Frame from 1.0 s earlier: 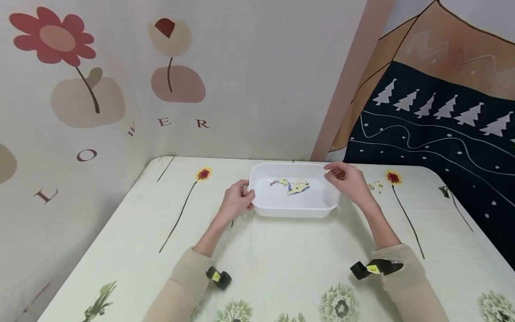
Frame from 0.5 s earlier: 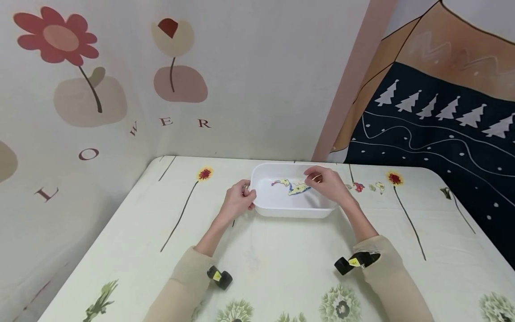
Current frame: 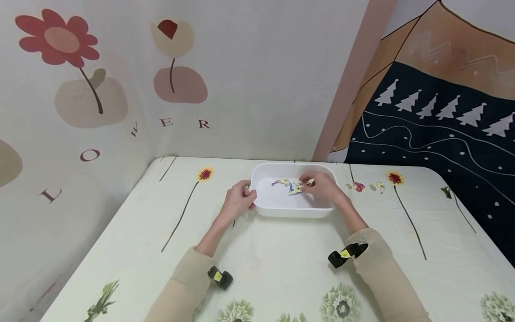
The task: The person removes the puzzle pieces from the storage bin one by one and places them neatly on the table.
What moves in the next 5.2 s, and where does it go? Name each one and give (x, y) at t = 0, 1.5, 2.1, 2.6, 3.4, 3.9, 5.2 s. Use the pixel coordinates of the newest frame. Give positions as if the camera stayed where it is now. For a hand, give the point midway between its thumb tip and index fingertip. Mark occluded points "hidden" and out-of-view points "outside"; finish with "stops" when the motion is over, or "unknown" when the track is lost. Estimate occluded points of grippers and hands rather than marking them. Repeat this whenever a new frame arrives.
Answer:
large yellow and blue puzzle piece: (297, 189) (298, 180) (306, 173) (321, 170) (371, 166) (389, 177) (395, 188)
right hand: (295, 186) (294, 181) (303, 171) (323, 165) (373, 164) (391, 171) (396, 184)

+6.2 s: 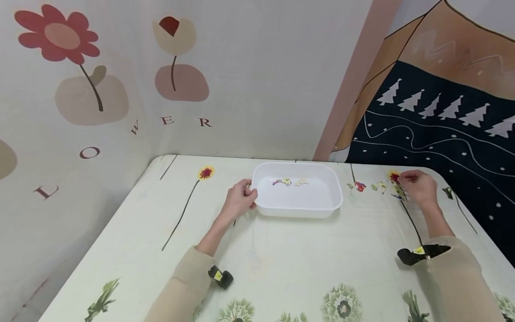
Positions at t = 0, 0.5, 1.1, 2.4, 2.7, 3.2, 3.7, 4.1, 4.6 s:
small thin pale puzzle piece: (302, 182) (302, 182) (302, 182) (302, 182) (302, 182) (302, 182) (304, 183) (307, 183) (313, 181)
right hand: (396, 177) (382, 167) (351, 161) (298, 177) (295, 181) (296, 184) (297, 184) (298, 179) (306, 175)

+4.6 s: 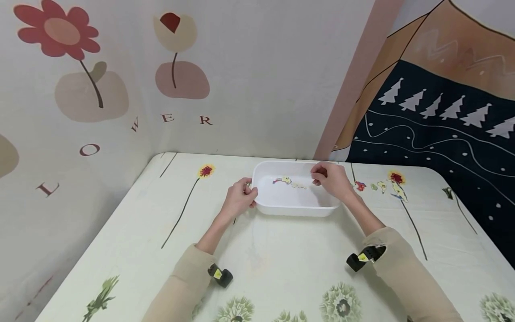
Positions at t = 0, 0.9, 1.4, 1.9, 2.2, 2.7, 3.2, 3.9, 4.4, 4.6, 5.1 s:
small thin pale puzzle piece: (314, 180) (354, 177) (380, 176) (398, 182) (408, 190) stops
right hand: (307, 174) (346, 164) (374, 167) (393, 176) (403, 185) (408, 189) (410, 190) (414, 182) (399, 173) (389, 169) (352, 167)

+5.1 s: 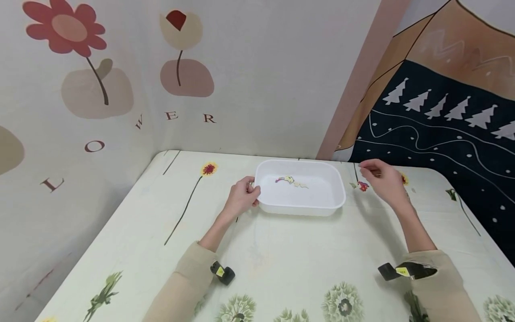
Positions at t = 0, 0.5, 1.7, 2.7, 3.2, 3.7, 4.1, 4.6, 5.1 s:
small pink and purple puzzle piece: (303, 186) (303, 186) (303, 187) (303, 182) (326, 171) (348, 174) (353, 186) (358, 196) (356, 200)
right hand: (355, 167) (319, 175) (296, 189) (297, 182) (319, 170) (343, 173) (350, 181) (353, 194) (351, 198)

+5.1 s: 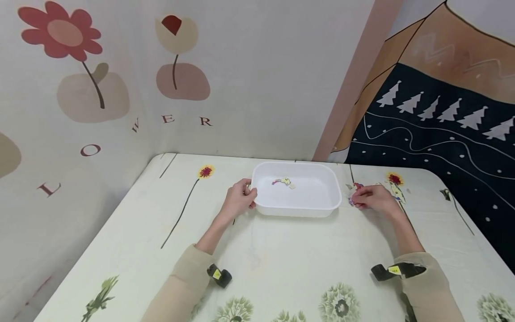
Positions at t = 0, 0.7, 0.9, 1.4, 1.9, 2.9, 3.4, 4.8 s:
right hand: (347, 199) (348, 198) (348, 193) (343, 180) (322, 180) (288, 182) (286, 187) (288, 183)

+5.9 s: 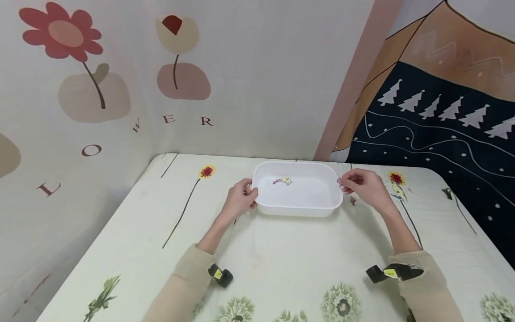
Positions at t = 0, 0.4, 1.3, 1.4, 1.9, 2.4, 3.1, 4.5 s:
tiny purple and cream puzzle piece: (340, 182) (355, 188) (364, 201) stops
right hand: (335, 180) (350, 187) (359, 201) (359, 201) (360, 201) (361, 192) (338, 179) (280, 178)

